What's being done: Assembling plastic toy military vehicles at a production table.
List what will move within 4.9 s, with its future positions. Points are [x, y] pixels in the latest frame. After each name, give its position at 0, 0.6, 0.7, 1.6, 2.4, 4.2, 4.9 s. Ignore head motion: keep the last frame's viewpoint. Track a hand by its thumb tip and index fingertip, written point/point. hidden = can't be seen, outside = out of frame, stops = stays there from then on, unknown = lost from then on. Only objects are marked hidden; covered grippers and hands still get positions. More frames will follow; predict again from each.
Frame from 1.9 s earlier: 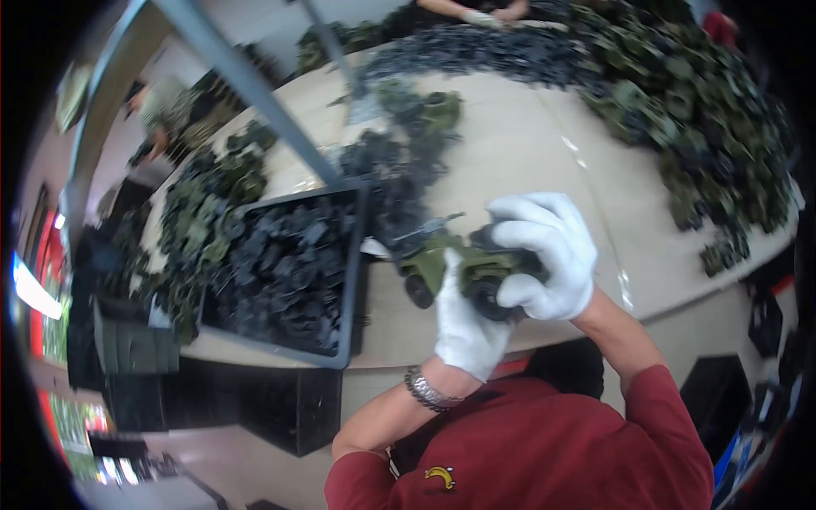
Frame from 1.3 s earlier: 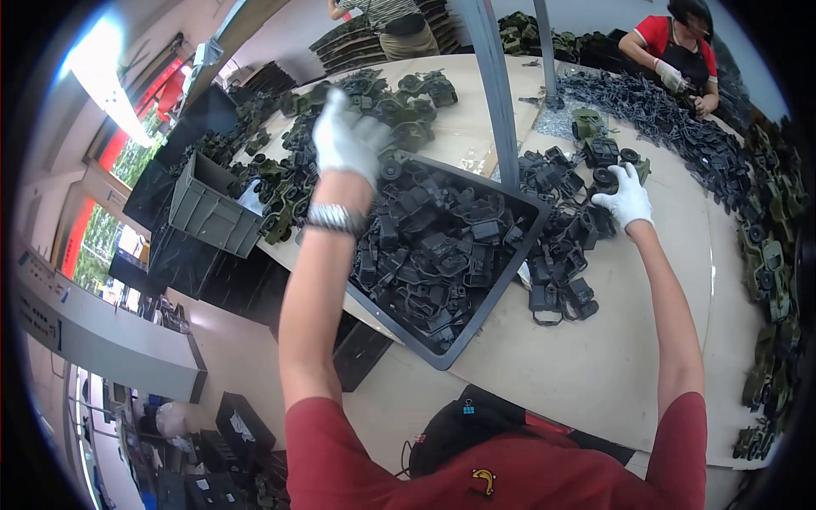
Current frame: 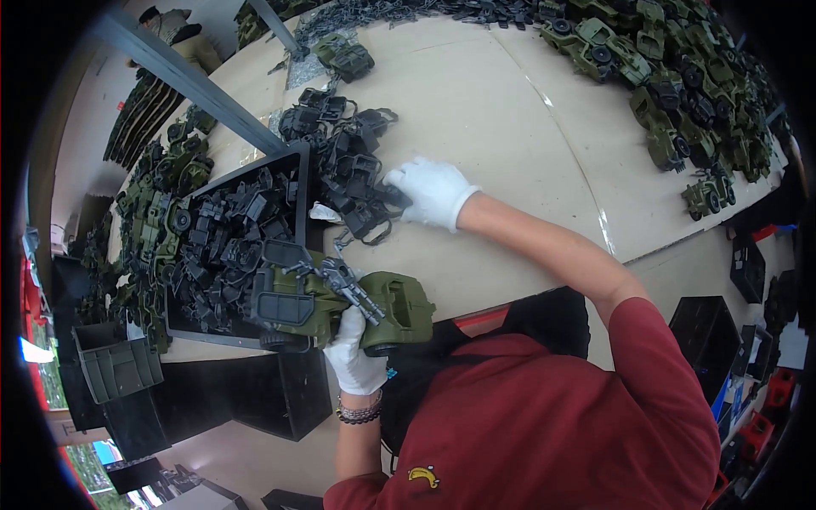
green toy military vehicle: [342, 306] [397, 247] [396, 246] [388, 252] [95, 208] hidden hidden
green toy military vehicle: hidden [435, 106] [435, 106] [435, 106] [423, 108] [388, 257] [409, 240]
black plastic seat frame: [395, 196] [500, 173] [503, 198] [455, 248] [79, 219] hidden hidden
black plastic seat frame: [370, 217] [458, 181] [455, 184] [455, 184] [455, 184] [477, 262] [493, 260]
left hand: [351, 308]/[334, 272] [390, 245]/[394, 223] [391, 243]/[392, 218] [340, 233]/[376, 198] [74, 211]/[93, 208] [398, 248]/[389, 224] [384, 227]/[410, 183]
right hand: [406, 212]/[391, 183] [485, 202]/[476, 147] [481, 228]/[469, 163] [469, 375]/[465, 212] [452, 86]/[421, 61] [466, 288]/[441, 220] [473, 306]/[454, 191]

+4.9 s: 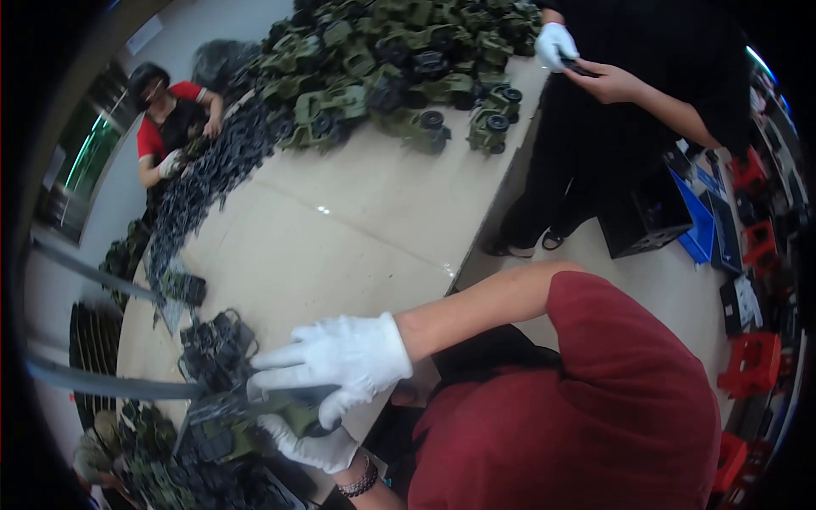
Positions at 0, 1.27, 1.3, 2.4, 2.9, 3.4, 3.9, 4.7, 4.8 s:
green toy military vehicle: [261, 423] [158, 485] [154, 481] hidden hidden hidden hidden hidden hidden
green toy military vehicle: [182, 287] [170, 289] [170, 292] [304, 447] [319, 497] [322, 478] [332, 448] [304, 452] [300, 447]
black plastic seat frame: hidden hidden hidden hidden [243, 394] [270, 341] [327, 323] [315, 358] [313, 384]
left hand: [256, 419]/[256, 375] [156, 505]/[157, 495] [165, 504]/[164, 492] [312, 443]/[260, 437] outside/[290, 490] [294, 507]/[285, 461] [299, 473]/[303, 426] [287, 464]/[291, 435] [285, 459]/[286, 433]
right hand: [333, 429]/[260, 375] [180, 309]/[162, 281] [177, 310]/[158, 282] [294, 443]/[292, 435] [276, 402]/[252, 371] [274, 351]/[258, 325] [299, 317]/[302, 302] [322, 366]/[295, 341] [325, 398]/[290, 375]

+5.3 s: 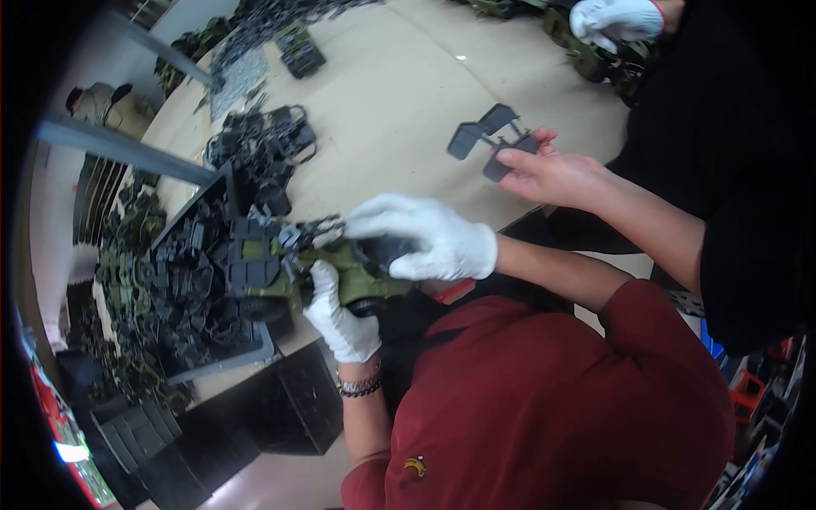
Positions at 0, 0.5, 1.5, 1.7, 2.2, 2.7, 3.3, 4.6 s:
green toy military vehicle: [321, 265] [319, 269] [302, 269] [300, 276] [256, 265] [300, 249] [91, 292] hidden
green toy military vehicle: [300, 51] [300, 51] [300, 51] [300, 51] [300, 51] [300, 51] [300, 51] [302, 301]
black plastic seat frame: [386, 250] [394, 250] [378, 258] [370, 260] [308, 227] [296, 197] hidden hidden
left hand: [311, 266]/[309, 242] [315, 261]/[322, 237] [319, 268]/[305, 251] [310, 270]/[295, 250] [240, 262]/[259, 222] [277, 234]/[312, 194] [68, 302]/[87, 280] [297, 300]/[274, 281]
right hand: [395, 273]/[351, 233] [408, 269]/[367, 225] [405, 274]/[362, 242] [395, 274]/[349, 246] [359, 333]/[310, 207] [332, 248]/[318, 190] [302, 70]/[308, 36] [335, 147]/[338, 127]

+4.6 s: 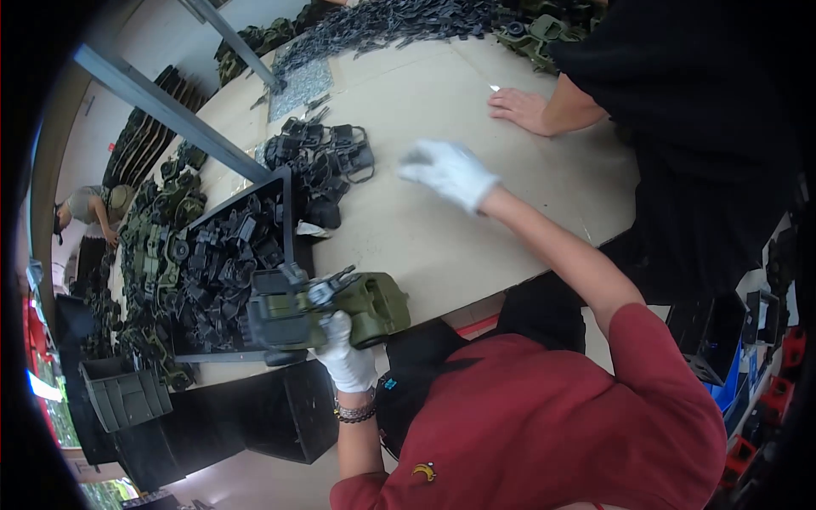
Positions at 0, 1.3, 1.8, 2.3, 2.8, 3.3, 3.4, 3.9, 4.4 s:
green toy military vehicle: [329, 314] [364, 307] [369, 281] [372, 281] [352, 264] [361, 255] [354, 255] [133, 255] hidden
black plastic seat frame: [352, 156] [442, 196] [444, 270] [444, 282] [416, 255] [414, 219] [401, 217] hidden hidden
left hand: [338, 312]/[316, 289] [355, 312]/[357, 286] [361, 278]/[360, 254] [379, 288]/[362, 268] [316, 256]/[358, 228] [344, 239]/[381, 213] [335, 241]/[375, 220] [94, 249]/[110, 241] [340, 304]/[313, 273]
right hand: [397, 177]/[399, 158] [436, 222]/[440, 191] [446, 302]/[420, 246] [446, 307]/[418, 261] [425, 359]/[407, 234] [400, 290]/[398, 203] [406, 295]/[392, 200] [432, 168]/[440, 131] [493, 24]/[497, 14]

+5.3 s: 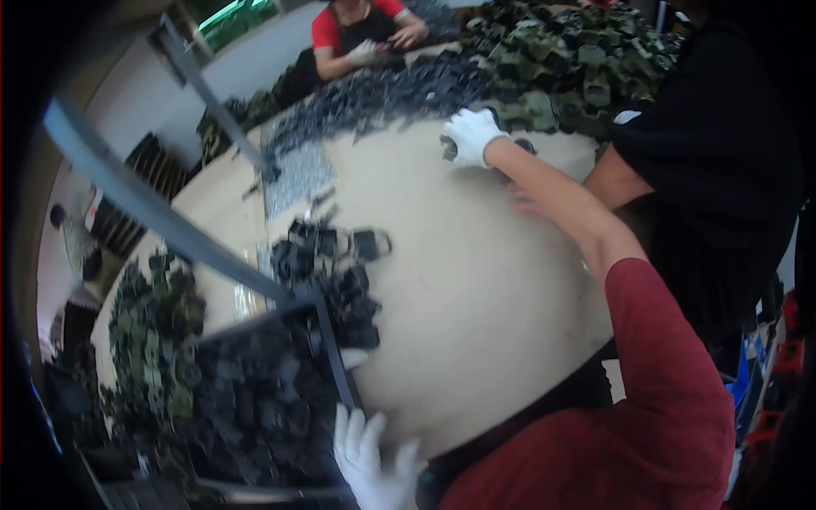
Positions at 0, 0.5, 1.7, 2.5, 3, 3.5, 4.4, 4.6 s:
green toy military vehicle: [459, 148] [458, 294] [494, 307] [453, 361] [504, 363] [526, 394] [472, 403] [468, 404]
green toy military vehicle: [497, 134] [474, 220] [474, 250] stops
black plastic seat frame: [370, 244] [370, 244] [522, 215] [572, 309] [546, 283] [550, 329] [549, 382] [545, 381]
left hand: [410, 445]/[381, 421] [404, 428]/[380, 419] [486, 338]/[465, 319] [462, 403]/[421, 386] [512, 424]/[454, 391] [544, 430]/[514, 376] [518, 413]/[467, 362] [522, 414]/[469, 364]
right hand: [454, 156]/[455, 138] [484, 313]/[458, 303] [496, 241]/[501, 187] [569, 325]/[573, 286] [562, 275]/[536, 251] [571, 318]/[530, 295] [547, 399]/[527, 360] [542, 392]/[524, 362]

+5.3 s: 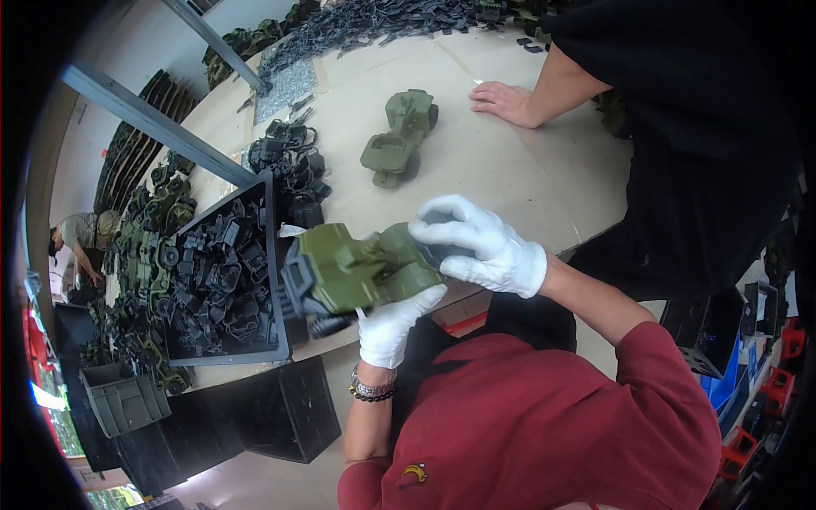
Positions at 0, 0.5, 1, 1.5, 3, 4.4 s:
green toy military vehicle: [363, 268] [388, 244] [411, 31] [397, 41] stops
green toy military vehicle: [399, 135] [399, 135] [403, 127] [387, 231] [345, 267] [359, 253]
black plastic seat frame: [440, 242] [432, 210] [413, 101] [402, 44] stops
black plastic seat frame: hidden hidden hidden [309, 166] [411, 288] [426, 255]
left hand: [438, 285]/[415, 250] [393, 235]/[416, 219] [419, 145]/[370, 114] [406, 276]/[368, 243] [371, 268]/[336, 228] [358, 234]/[352, 223]
right hand: [444, 270]/[417, 230] [421, 274]/[426, 201] [415, 26]/[434, 11] [326, 172]/[302, 175] [413, 311]/[392, 260] [439, 312]/[407, 210]

